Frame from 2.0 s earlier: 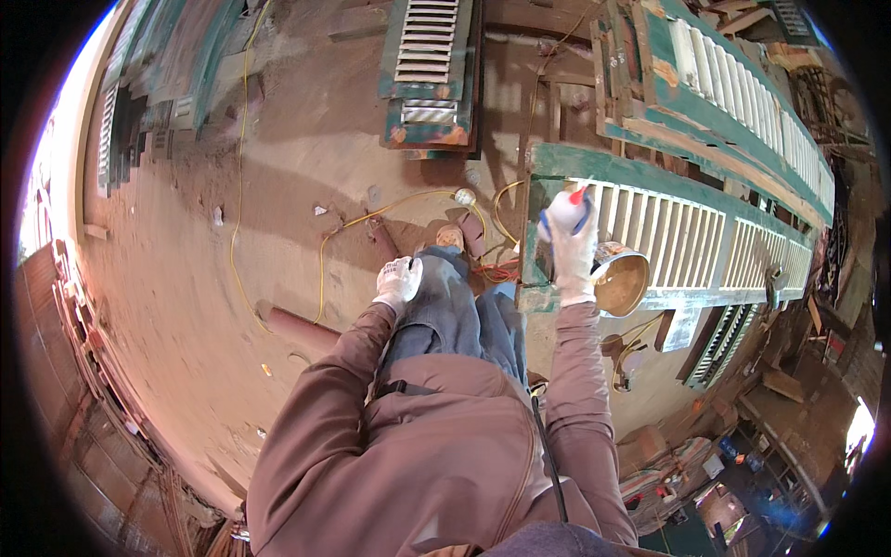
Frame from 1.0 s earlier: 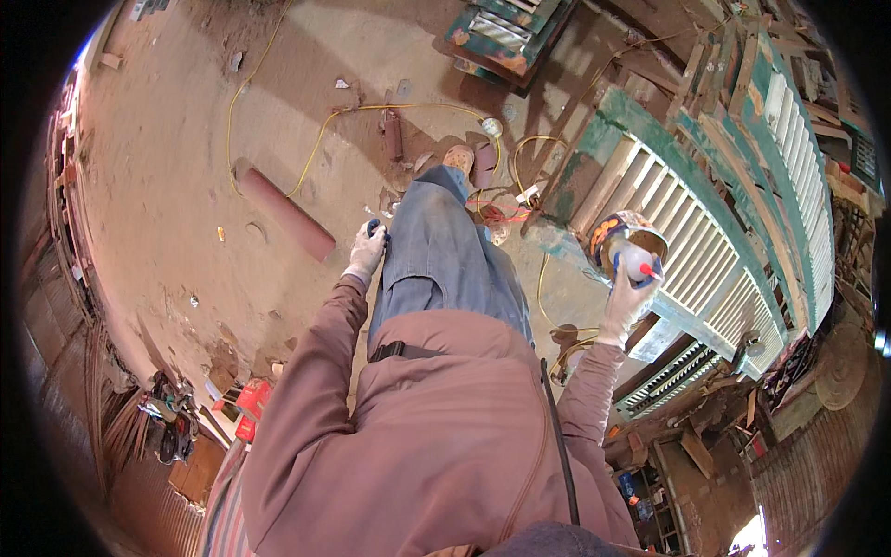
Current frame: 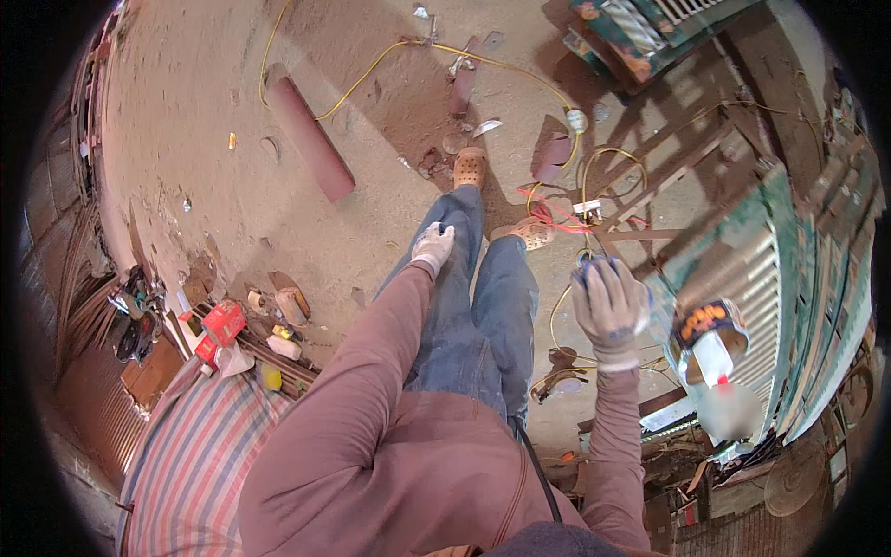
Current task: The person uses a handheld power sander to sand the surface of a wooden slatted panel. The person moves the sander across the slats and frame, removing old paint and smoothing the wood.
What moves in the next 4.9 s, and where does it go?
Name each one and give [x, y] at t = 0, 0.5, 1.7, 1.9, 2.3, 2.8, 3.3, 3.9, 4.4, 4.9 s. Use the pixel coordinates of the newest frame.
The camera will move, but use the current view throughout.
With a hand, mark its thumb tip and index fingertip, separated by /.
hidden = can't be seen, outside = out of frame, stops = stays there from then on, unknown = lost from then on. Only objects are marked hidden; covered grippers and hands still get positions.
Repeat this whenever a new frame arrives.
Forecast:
left hand: [452, 227]/[439, 227] [435, 182]/[427, 184] [503, 124]/[499, 122] [521, 130]/[520, 124] [522, 174]/[523, 176] [545, 195]/[547, 201] [490, 219]/[484, 211] [447, 201]/[443, 205] [459, 199]/[460, 195] [595, 225]/[598, 216]
right hand: [577, 285]/[590, 269] [589, 279]/[612, 261] [601, 275]/[615, 257] [594, 287]/[609, 270] [588, 276]/[601, 261] [574, 252]/[594, 251] [569, 299]/[587, 289] [587, 298]/[592, 281] [585, 299]/[593, 284] [579, 294]/[595, 287]

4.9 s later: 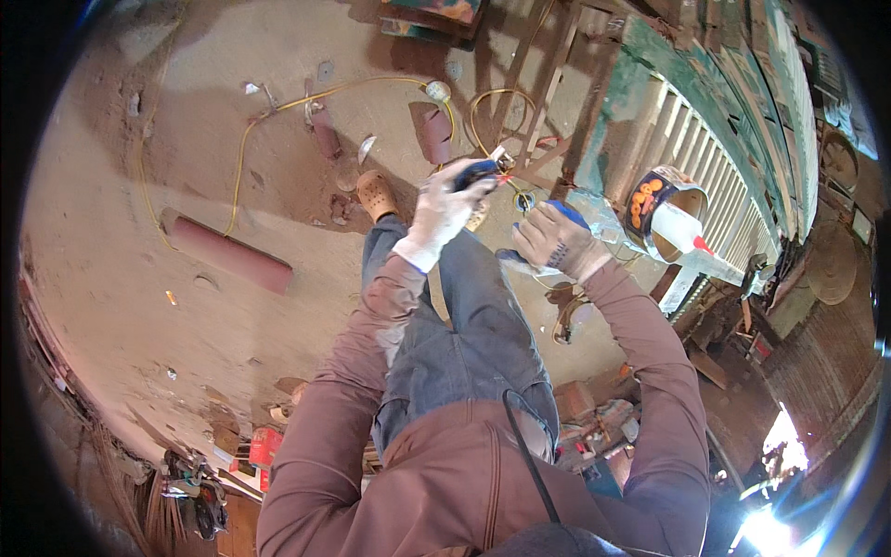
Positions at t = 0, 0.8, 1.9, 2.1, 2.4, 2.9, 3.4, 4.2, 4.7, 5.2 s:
open printed tin can of sawdust filler: [665, 213] [665, 213] [649, 195] [654, 200] [670, 217] stops
small thin scraper blade: hidden hidden [530, 149] [541, 163] [537, 147] [546, 165] [545, 174] hidden hidden hidden
left hand: [493, 181]/[492, 171] [525, 154]/[521, 144] [524, 156]/[513, 141] [541, 166]/[528, 149] [531, 171]/[528, 147] [530, 178]/[530, 151] [527, 185]/[532, 153] stops
right hand: [518, 248]/[528, 233] [585, 339]/[595, 328] [660, 206]/[660, 200] [665, 210]/[664, 204] [681, 250]/[686, 247] [570, 193]/[578, 185] [557, 220]/[570, 190] [550, 224]/[564, 186] [565, 208]/[565, 171] [545, 233]/[561, 194]

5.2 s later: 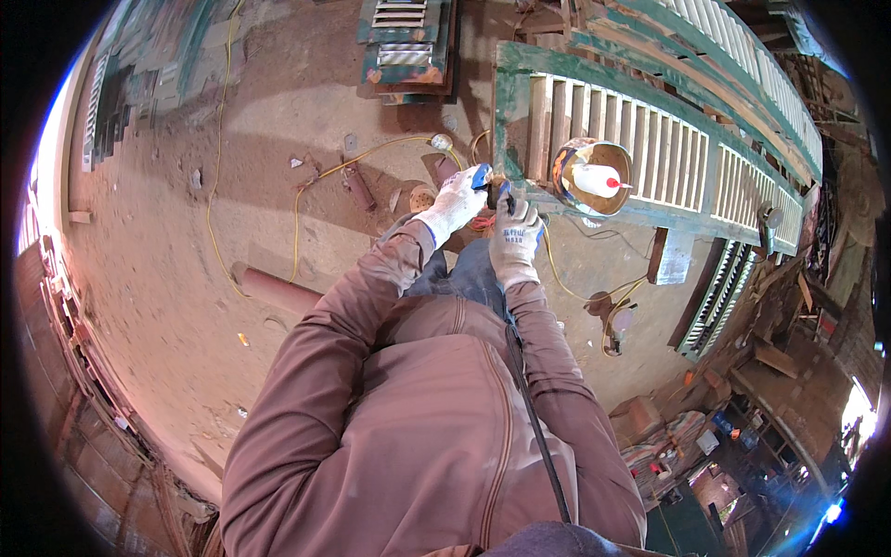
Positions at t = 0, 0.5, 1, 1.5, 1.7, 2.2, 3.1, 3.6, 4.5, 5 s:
white glue bottle with red nozzle: [597, 181] [597, 181] [597, 181] [599, 180] [602, 179] [542, 225] [523, 215] stops
right hand: [506, 221]/[507, 188] [509, 209]/[505, 178] [504, 214]/[498, 178] [578, 181]/[632, 186] [583, 173]/[624, 180] [519, 234]/[562, 207] [510, 227]/[541, 199] stops

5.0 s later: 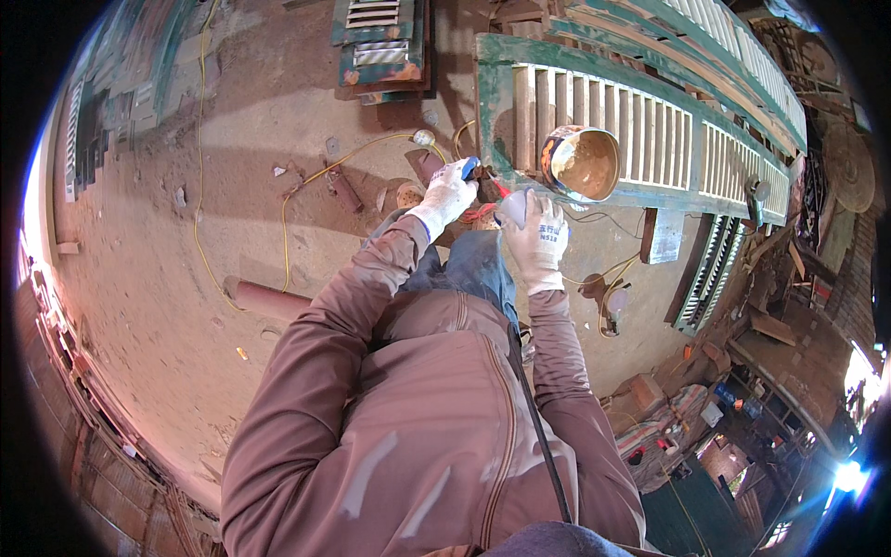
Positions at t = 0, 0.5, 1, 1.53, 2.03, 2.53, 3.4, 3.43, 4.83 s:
white glue bottle with red nozzle: [515, 206] [524, 212] [526, 224] [524, 222] [524, 219] [525, 215] [528, 243] [528, 239] [605, 252]
small thin scraper blade: [483, 170] [482, 168] [484, 169] [484, 171] [466, 180] [450, 190] [440, 169] [439, 164] hidden
left hand: [475, 180]/[473, 162] [475, 170]/[472, 163] [478, 175]/[465, 146] [475, 182]/[470, 141] [475, 184]/[472, 147] [448, 198]/[435, 173] [441, 164]/[432, 155] [440, 163]/[431, 153] [412, 208]/[405, 192]
right hand: [504, 218]/[532, 191] [508, 220]/[542, 198] [514, 231]/[545, 211] [508, 229]/[543, 210] [506, 226]/[542, 207] [506, 222]/[541, 202] [511, 248]/[547, 230] [511, 247]/[547, 229] [590, 253]/[616, 242]

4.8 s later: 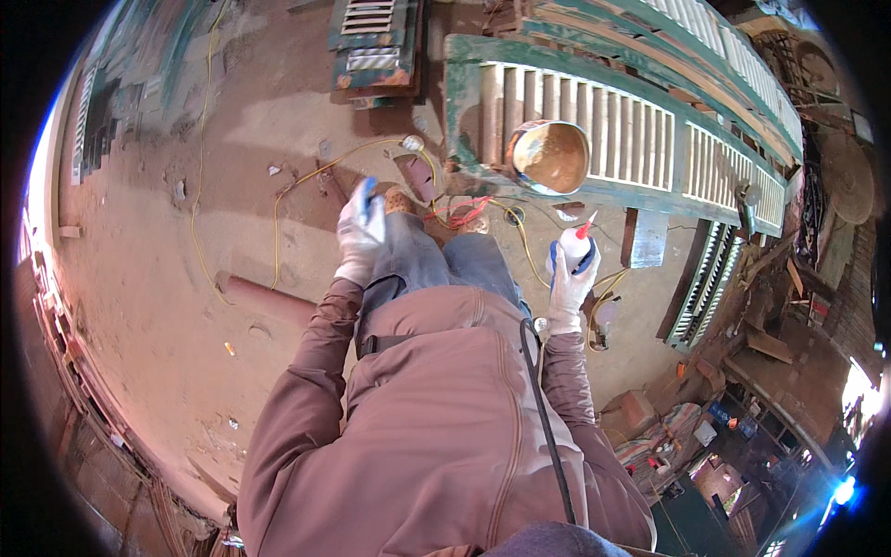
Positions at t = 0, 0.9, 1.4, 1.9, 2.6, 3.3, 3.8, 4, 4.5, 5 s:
white glue bottle with red nozzle: [574, 248] [616, 291] [607, 266] [598, 272] [573, 261] [572, 270] [548, 242] [512, 220] [487, 203] [492, 204]
left hand: [379, 199]/[374, 185] [554, 168]/[553, 167] [477, 164]/[473, 160] [441, 162]/[436, 157] [435, 161]/[443, 165] [434, 159]/[444, 161] [440, 165]/[444, 160] [425, 165]/[437, 159] [390, 180]/[403, 173] [338, 207]/[349, 200]
right hand: [557, 248]/[586, 238] [611, 289]/[632, 285] [598, 267]/[622, 259] [586, 272]/[613, 265] [560, 266]/[592, 251] [557, 275]/[589, 259] [530, 253]/[563, 227] [497, 233]/[528, 201] [468, 213]/[498, 183] [469, 210]/[500, 183]

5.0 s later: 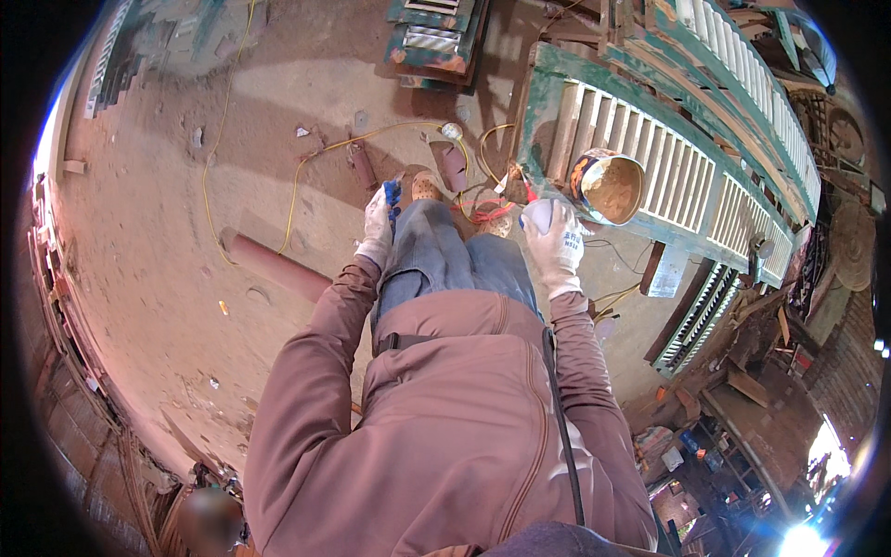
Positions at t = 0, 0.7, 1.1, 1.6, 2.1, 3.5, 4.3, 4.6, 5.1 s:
white glue bottle with red nozzle: [537, 214] [536, 218] [538, 211] [533, 218] [534, 215] outside stops
open printed tin can of sawdust filler: [607, 187] [607, 187] [607, 187] [607, 187] [607, 187] [597, 184] [686, 7] [692, 19] [692, 19]
left hand: [385, 187]/[395, 181] [379, 191]/[388, 191] [370, 188]/[378, 188] [368, 183]/[378, 183] [370, 182]/[375, 193] [564, 171]/[555, 138] [669, 2]/outside [650, 38]/[642, 36] [660, 254]/[655, 243]
right hand: [524, 219]/[558, 200] [523, 223]/[554, 204] [524, 215]/[556, 197] [520, 222]/[552, 203] [520, 218]/[554, 202] [519, 319]/[540, 324] [442, 364]/[445, 368] [556, 364]/[565, 368] [666, 310]/[676, 306]

